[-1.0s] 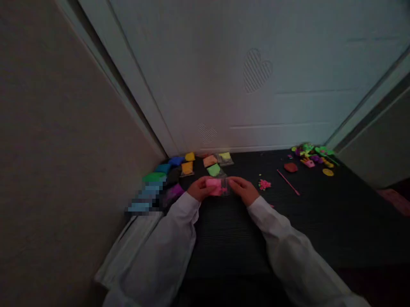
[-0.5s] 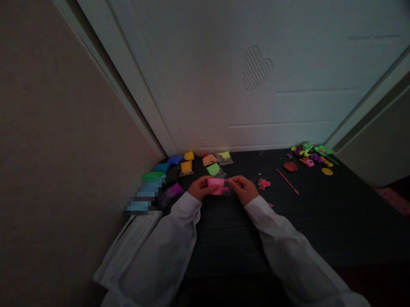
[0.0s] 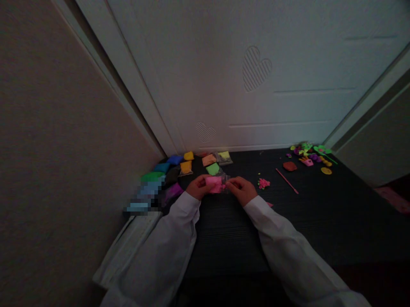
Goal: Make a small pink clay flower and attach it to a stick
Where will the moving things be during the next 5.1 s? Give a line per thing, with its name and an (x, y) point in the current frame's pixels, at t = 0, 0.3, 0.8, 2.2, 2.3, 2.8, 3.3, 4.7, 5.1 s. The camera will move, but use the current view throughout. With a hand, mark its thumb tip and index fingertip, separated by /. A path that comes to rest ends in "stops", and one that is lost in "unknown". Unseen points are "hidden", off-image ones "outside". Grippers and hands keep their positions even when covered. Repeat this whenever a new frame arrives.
bag of pink clay: (216, 184) (216, 183) (215, 182) (208, 180) (204, 180) (202, 180) (202, 181) (203, 181) (199, 179)
left hand: (210, 180)/(213, 178) (209, 180)/(212, 177) (208, 178)/(211, 176) (203, 175)/(206, 173) (201, 175)/(203, 173) (202, 179)/(197, 170) (203, 179)/(201, 173) (199, 176)/(198, 172) (200, 175)/(199, 172)
right hand: (227, 184)/(226, 185) (226, 185)/(227, 187) (227, 187)/(226, 189) (236, 179)/(228, 176) (240, 176)/(232, 172) (233, 178)/(230, 179) (229, 183)/(234, 188) (240, 176)/(239, 171) (244, 174)/(244, 176)

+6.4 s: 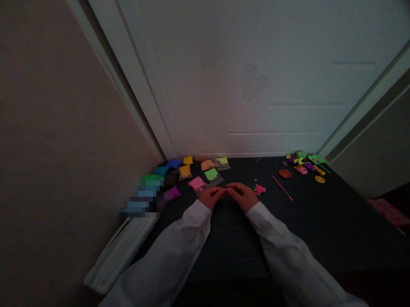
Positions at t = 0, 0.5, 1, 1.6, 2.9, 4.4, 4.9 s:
small piece of pink clay: (226, 189) (221, 208) (224, 216) hidden (225, 209) (227, 203) (227, 206)
left hand: (224, 191)/(226, 192) (216, 183)/(218, 185) (216, 183)/(218, 185) (216, 183)/(218, 186) (218, 185)/(220, 186) (225, 198)/(226, 196) (220, 189)/(222, 189)
right hand: (229, 190)/(226, 187) (224, 208)/(225, 209) (228, 216)/(233, 216) (231, 220)/(228, 213) (230, 229)/(225, 207) (231, 204)/(231, 204) (231, 213)/(229, 199)

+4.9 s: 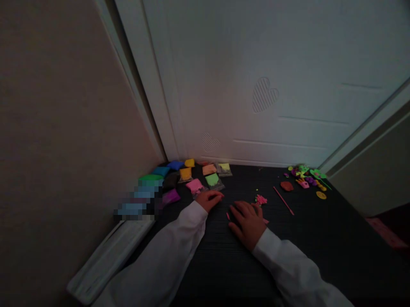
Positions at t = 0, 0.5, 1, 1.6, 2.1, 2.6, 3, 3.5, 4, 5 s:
small piece of pink clay: (228, 216) hidden hidden hidden hidden (223, 224) (230, 215) (228, 212) (228, 217) (229, 219)
left hand: (222, 196)/(223, 196) (220, 194)/(221, 194) (219, 194)/(221, 192) (220, 194)/(221, 193) (222, 194)/(222, 194) (222, 195)/(224, 194) (222, 195)/(223, 193) (222, 194)/(223, 194) (224, 197)/(223, 196) (219, 191)/(212, 201)
right hand: (231, 224)/(230, 208) (222, 237)/(223, 213) (224, 237)/(221, 213) (225, 233)/(223, 212) (226, 238)/(223, 216) (227, 243)/(223, 220) (232, 230)/(230, 205) (231, 215)/(232, 212) (230, 222)/(233, 218) (231, 228)/(229, 205)

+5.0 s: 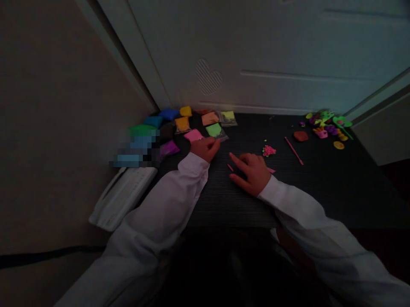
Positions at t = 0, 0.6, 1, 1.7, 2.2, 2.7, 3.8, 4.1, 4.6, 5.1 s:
right hand: (233, 176)/(231, 154) (229, 182)/(229, 162) (228, 187)/(226, 167) (229, 186)/(227, 166) (230, 182)/(232, 160) (233, 170)/(232, 167) unknown

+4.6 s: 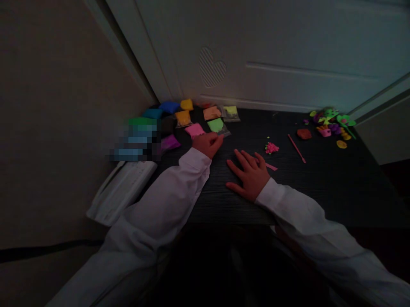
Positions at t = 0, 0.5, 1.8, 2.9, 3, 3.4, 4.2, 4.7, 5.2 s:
flat pink plastic clay knife: (268, 165) hidden (252, 159) (252, 153) (252, 154) (250, 154) (250, 154) (247, 153) (242, 154)
left hand: (224, 136)/(216, 148) (224, 136)/(216, 148) (234, 168)/(237, 161) (238, 159)/(234, 160) (239, 159)/(234, 160) (234, 155)/(238, 152) (236, 155)/(238, 151) (236, 158)/(238, 156) (236, 158)/(233, 156)
right hand: (231, 182)/(231, 161) (235, 175)/(236, 156) (257, 155)/(256, 156) (249, 162)/(247, 156) (249, 163)/(248, 157) (249, 163)/(249, 162) (248, 163)/(246, 158) (247, 166)/(244, 161) (245, 163)/(241, 162)

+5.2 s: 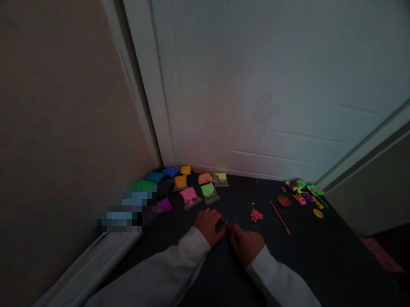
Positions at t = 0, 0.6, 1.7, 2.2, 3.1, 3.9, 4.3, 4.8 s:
flat pink plastic clay knife: (229, 227) (241, 224) (234, 232) (234, 231) (234, 232) (232, 232) (230, 233) (233, 235)
left hand: (226, 227)/(223, 223) (222, 227)/(223, 225) (218, 224)/(223, 222) (218, 221)/(227, 219) (220, 224)/(227, 224) (224, 233)/(222, 231) (224, 232)/(222, 232) (217, 227)/(218, 226)
right hand: (235, 233)/(231, 230) (244, 227)/(240, 222) (239, 242)/(235, 232) (241, 241)/(234, 230) (238, 242)/(231, 231) (236, 242)/(231, 233) (235, 243)/(230, 232) (240, 247)/(233, 236)

